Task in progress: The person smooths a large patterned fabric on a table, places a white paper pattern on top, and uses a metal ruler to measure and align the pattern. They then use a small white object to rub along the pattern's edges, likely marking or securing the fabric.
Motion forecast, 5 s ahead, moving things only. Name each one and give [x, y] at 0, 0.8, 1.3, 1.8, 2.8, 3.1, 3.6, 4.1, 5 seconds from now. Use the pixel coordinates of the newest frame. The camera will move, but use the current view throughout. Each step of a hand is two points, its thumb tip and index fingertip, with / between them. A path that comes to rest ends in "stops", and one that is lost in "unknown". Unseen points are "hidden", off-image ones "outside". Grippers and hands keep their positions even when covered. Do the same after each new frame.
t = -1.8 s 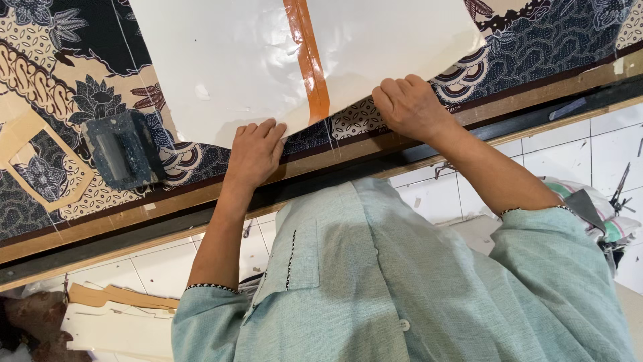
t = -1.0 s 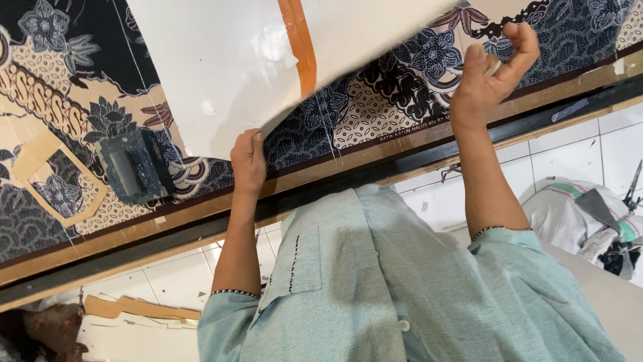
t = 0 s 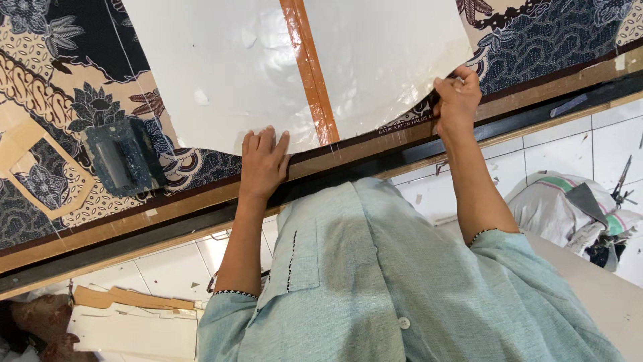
white paper shirt pattern with orange tape: [299, 45] [300, 48] [304, 47] [303, 45] outside outside [285, 27] stops
small white tailor's chalk: hidden hidden hidden hidden hidden hidden hidden [354, 122] [199, 146]
left hand: [287, 156]/[287, 134] [300, 153]/[289, 135] [299, 152]/[291, 135] [296, 151]/[289, 135] [295, 151]/[289, 134] [293, 150]/[288, 133] [294, 150]/[288, 132] [272, 151]/[269, 135] [138, 112]/[135, 97]
right hand: [437, 79]/[451, 70] [433, 78]/[475, 43] [436, 79]/[475, 41] [434, 81]/[471, 45] [432, 80]/[466, 45] [429, 81]/[463, 48] [398, 94]/[407, 85] [353, 121]/[354, 102] [198, 146]/[202, 134]

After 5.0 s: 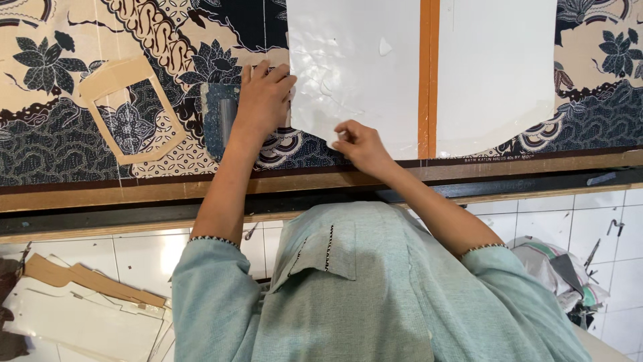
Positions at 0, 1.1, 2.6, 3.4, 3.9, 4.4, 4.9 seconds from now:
small white tailor's chalk: [333, 144] [298, 98] [295, 129] [341, 150] [376, 162] [471, 163] [429, 173]
left hand: [287, 95]/[293, 80] [287, 87]/[290, 90] [297, 127]/[299, 76] [330, 144]/[332, 127] [339, 147]/[342, 133] [360, 163]/[365, 148] [396, 169]/[396, 160]
right hand: [334, 143]/[337, 133] [300, 103]/[303, 94] [311, 142]/[300, 131] [350, 155]/[343, 147] [387, 169]/[378, 161] [476, 167]/[471, 160] [437, 177]/[431, 171]

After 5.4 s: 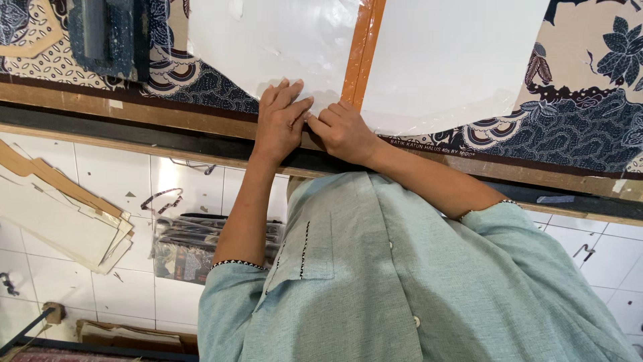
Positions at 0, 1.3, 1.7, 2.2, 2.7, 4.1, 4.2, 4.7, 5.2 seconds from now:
small white tailor's chalk: [307, 117] [445, 151] [440, 160] [355, 127] [330, 125] hidden hidden [421, 141] hidden
left hand: [306, 113]/[311, 100] [312, 107]/[319, 96] [313, 106]/[319, 94] [309, 112]/[316, 100] [314, 117]/[311, 101] [367, 144]/[364, 119] [367, 145]/[365, 119] [368, 147]/[365, 121] [412, 154]/[412, 127]
right hand: [318, 128]/[311, 121] [443, 156]/[448, 145] [438, 163]/[439, 160] [364, 133]/[357, 127] [334, 134]/[335, 132] [379, 144]/[377, 137] [372, 148]/[373, 139] [435, 149]/[426, 145] [431, 150]/[425, 145]

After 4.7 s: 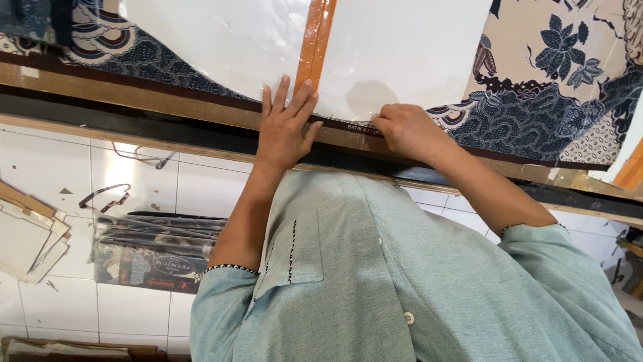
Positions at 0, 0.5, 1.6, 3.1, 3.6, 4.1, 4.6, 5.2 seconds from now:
small white tailor's chalk: [373, 120] hidden [427, 116] hidden [552, 99] [521, 99] [519, 90] [527, 109]
left hand: [319, 125]/[315, 96] [364, 133]/[363, 105] [397, 134]/[397, 107] [426, 110]/[446, 101] [432, 114]/[455, 106] [436, 114]/[453, 105] [426, 119]/[447, 113] [426, 116]/[449, 112]
right hand: [386, 128]/[378, 123] [382, 129]/[376, 123] [417, 127]/[411, 120] [458, 127]/[453, 116] [499, 126]/[502, 116] [467, 114]/[469, 115] [461, 111]/[465, 109] [460, 149]/[460, 147]

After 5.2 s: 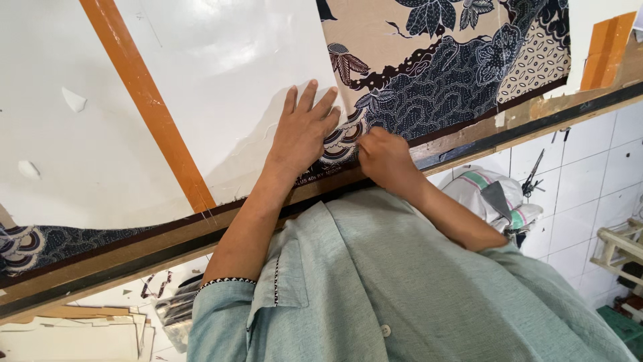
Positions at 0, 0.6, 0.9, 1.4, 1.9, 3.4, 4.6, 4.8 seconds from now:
white paper shirt pattern with orange tape: [151, 96] [151, 96] [151, 96] [151, 96] [151, 96] outside outside outside
small white tailor's chalk: [365, 106] [387, 114] [378, 122] [181, 91] [124, 43] stops
small white tailor's chalk: [73, 100] [73, 100] [73, 100] [99, 93] [122, 86] [169, 86] stops
left hand: [315, 128]/[337, 110] [312, 128]/[332, 106] [277, 148]/[278, 132] [158, 226]/[152, 219] [147, 217]/[135, 209] [144, 216]/[126, 206] [149, 211]/[134, 200] [150, 211]/[134, 201]
right hand: [361, 145]/[360, 143] [392, 111]/[392, 109] [384, 110]/[384, 110] [200, 82]/[195, 66] [134, 77]/[145, 66] [331, 134]/[335, 125] [342, 132]/[352, 122] [342, 132]/[353, 123]

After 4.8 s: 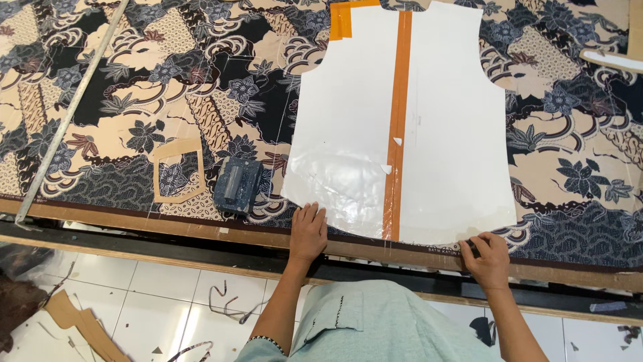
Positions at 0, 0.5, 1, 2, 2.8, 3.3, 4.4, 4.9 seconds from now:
white paper shirt pattern with orange tape: [399, 121] [400, 120] [400, 120] [401, 120] [399, 125] [398, 132] [395, 176] [395, 177]

